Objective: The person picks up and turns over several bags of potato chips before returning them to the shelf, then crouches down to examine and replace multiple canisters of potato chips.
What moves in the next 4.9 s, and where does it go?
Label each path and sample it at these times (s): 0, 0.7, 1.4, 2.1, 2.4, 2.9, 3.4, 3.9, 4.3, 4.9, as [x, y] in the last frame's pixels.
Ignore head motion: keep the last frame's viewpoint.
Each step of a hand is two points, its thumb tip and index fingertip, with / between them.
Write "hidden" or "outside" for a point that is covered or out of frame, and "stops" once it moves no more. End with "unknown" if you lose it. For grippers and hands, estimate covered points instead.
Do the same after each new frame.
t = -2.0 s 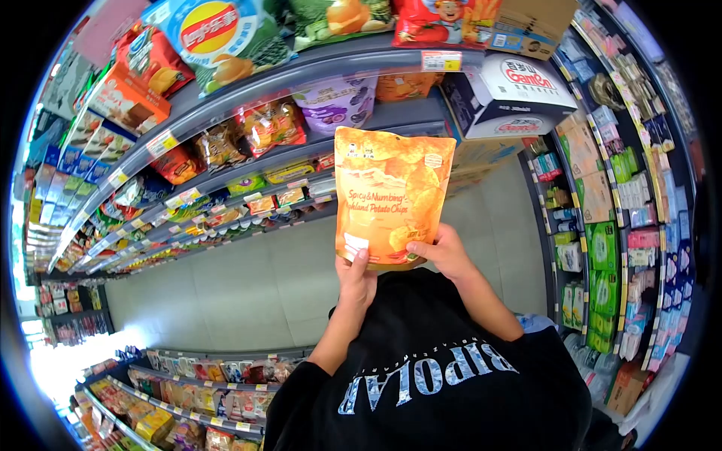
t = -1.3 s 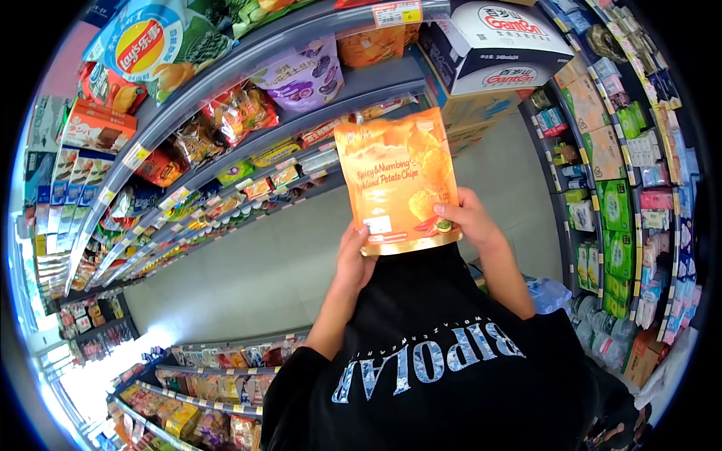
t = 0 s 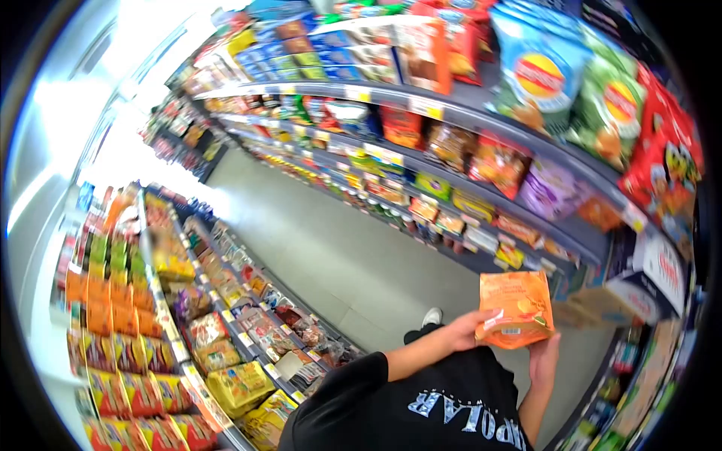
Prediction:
orange potato chip pouch: [516, 308] [510, 326] [502, 323] [547, 328] [530, 344] [524, 331] [511, 305] [500, 292] [508, 296] [554, 336]
left hand: [496, 310]/[509, 312] [508, 322]/[500, 301] [490, 307]/[491, 277] [511, 329]/[508, 275] [497, 329]/[509, 293] [487, 316]/[492, 309] [477, 306]/[485, 297] [467, 297]/[474, 287] [472, 311]/[479, 300] [520, 368]/[530, 347]
right hand: [560, 330]/[544, 316] [528, 315]/[528, 320] [503, 373]/[522, 333] [534, 352]/[558, 323] [531, 362]/[551, 331] [523, 361]/[549, 317] [505, 337]/[520, 310] [494, 320]/[504, 303] [506, 324]/[521, 306] [556, 377]/[565, 355]

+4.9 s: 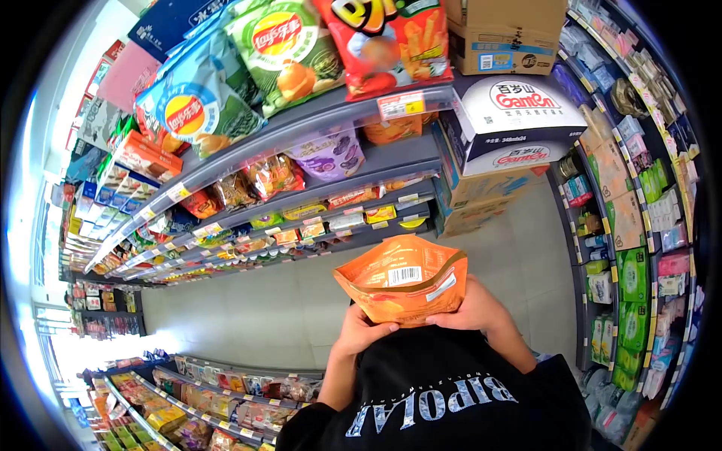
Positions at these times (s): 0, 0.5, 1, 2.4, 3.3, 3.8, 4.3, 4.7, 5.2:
orange potato chip pouch: [403, 280] [403, 277] [394, 284] [406, 303] [389, 259] [412, 161] [407, 135] stops
left hand: [396, 328]/[393, 303] [397, 327]/[390, 290] [398, 328]/[387, 298] [360, 298]/[369, 288] [368, 284]/[367, 264] [369, 295]/[370, 276] [363, 297]/[367, 289] [356, 299]/[360, 292] [355, 300]/[359, 294]
right hand: [431, 319]/[426, 291] [434, 327]/[427, 294] [429, 321]/[420, 294] [425, 295]/[418, 276] [419, 284]/[412, 254] [431, 179]/[441, 155] [418, 147]/[420, 128] [422, 136]/[430, 115] [417, 163]/[435, 138]

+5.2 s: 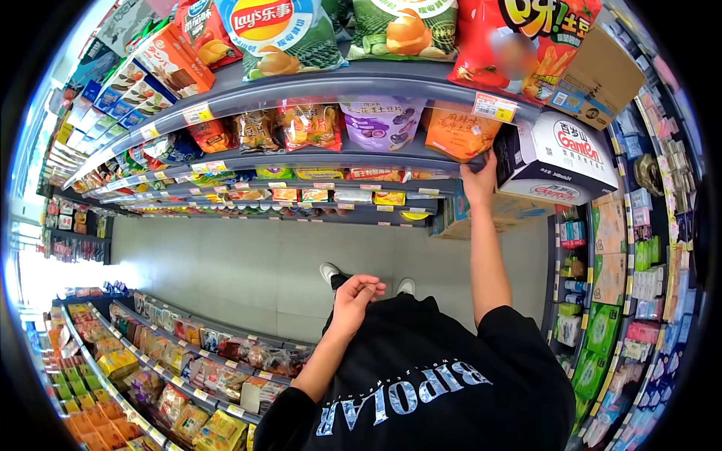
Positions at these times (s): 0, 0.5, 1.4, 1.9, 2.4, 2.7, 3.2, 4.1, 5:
purple potato chip pouch: [381, 123] [381, 123] [381, 123] [381, 123] [381, 123] [373, 125] [366, 152] [354, 273] [349, 258]
left hand: [371, 286]/[377, 280] [371, 285]/[378, 280] [366, 284]/[372, 279] [371, 288]/[376, 286] [332, 263]/[337, 259] [307, 259]/[313, 255] [301, 264]/[309, 260] [315, 304]/[310, 250] [311, 315]/[297, 246]
right hand: [464, 163]/[488, 146] [460, 158]/[489, 145] [482, 140]/[495, 125] [498, 140]/[499, 129] [417, 141]/[418, 125] [386, 114]/[397, 100] [367, 173]/[360, 156] [378, 264]/[369, 243] [370, 261]/[355, 253]

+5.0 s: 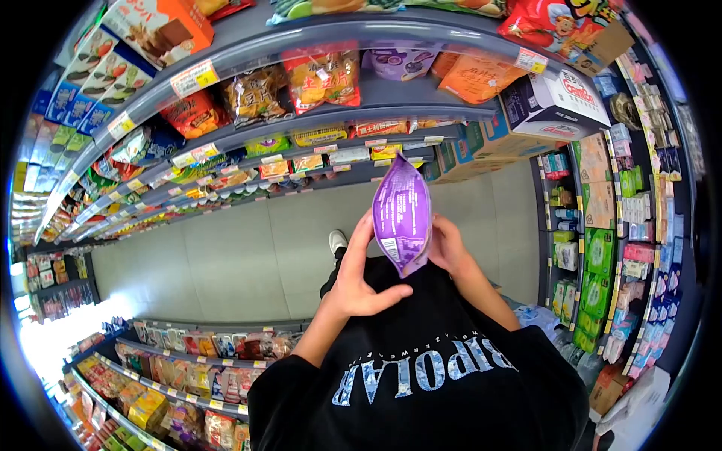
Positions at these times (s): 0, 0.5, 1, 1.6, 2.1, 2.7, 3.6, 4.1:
purple potato chip pouch: [403, 216] [416, 234] [398, 224] [402, 226] [418, 224] stops
left hand: [407, 288]/[374, 214] [426, 267]/[379, 190] [357, 225]/[359, 219] [355, 233]/[357, 225] [373, 234]/[375, 225] [380, 233]/[381, 225] [377, 232]/[377, 222] [374, 237]/[374, 227]
right hand: [429, 216]/[409, 210] [423, 240]/[409, 249] [441, 207]/[415, 205] [457, 220]/[444, 208] [476, 217]/[460, 202] [477, 214]/[463, 201] [478, 214]/[468, 202] [470, 215]/[464, 205]

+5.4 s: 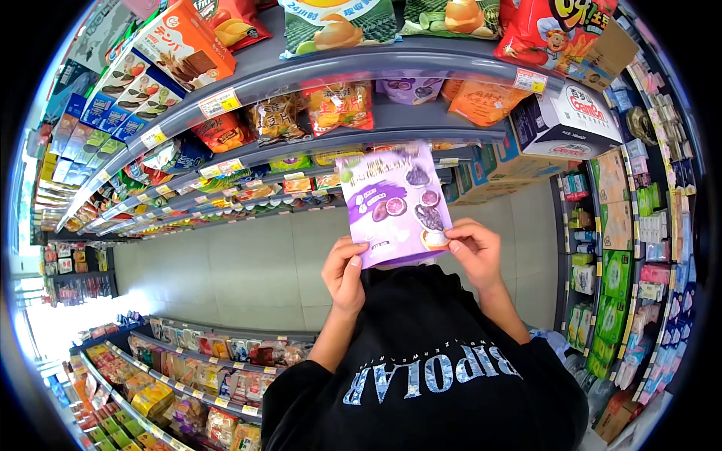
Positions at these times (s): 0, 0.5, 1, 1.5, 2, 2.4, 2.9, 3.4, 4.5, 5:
purple potato chip pouch: [394, 205] [413, 195] [429, 137] [416, 101] stops
red and clear potato chip bag: [340, 107] [340, 107] [340, 107] [340, 107] [340, 107] [339, 105] [331, 108] [320, 132] [391, 249] [427, 264]
left hand: [355, 259]/[363, 246] [369, 224]/[367, 214] [386, 129]/[384, 118] [385, 112]/[383, 117] [388, 111]/[380, 114] [333, 122]/[312, 113] [326, 128]/[301, 114] [303, 166]/[299, 156] [344, 257]/[381, 229] [375, 266]/[401, 242]
right hand: [452, 243]/[448, 232] [454, 216]/[455, 204] [460, 140]/[461, 124] [454, 110]/[452, 110] [454, 113]/[461, 112] [410, 136]/[413, 129] [357, 131]/[370, 109] [365, 168]/[370, 159] [403, 304]/[402, 303] [468, 268]/[471, 249]

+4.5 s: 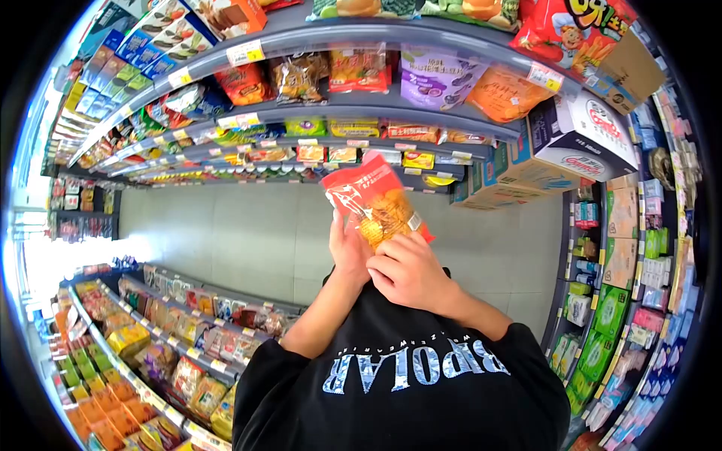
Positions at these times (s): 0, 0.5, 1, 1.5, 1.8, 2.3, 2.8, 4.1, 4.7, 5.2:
red and clear potato chip bag: [377, 206] [415, 232] [369, 210] [258, 181] [238, 179] [257, 179] [320, 156] [404, 154] [378, 145] [371, 150]
left hand: [331, 210]/[375, 194] [360, 225]/[392, 208] [324, 199]/[357, 188] [243, 197]/[270, 188] [244, 231]/[252, 204] [257, 237]/[260, 203] [305, 215]/[300, 184] [395, 211]/[395, 213] [377, 202]/[379, 207] [367, 204]/[369, 205]
right hand: [380, 268]/[379, 266] [456, 251]/[463, 233] [402, 264]/[396, 231] [295, 229]/[301, 204] [261, 224]/[268, 203] [278, 230]/[287, 209] [343, 214]/[349, 190] [412, 203]/[412, 191] [397, 197]/[396, 180] [422, 191]/[391, 178]

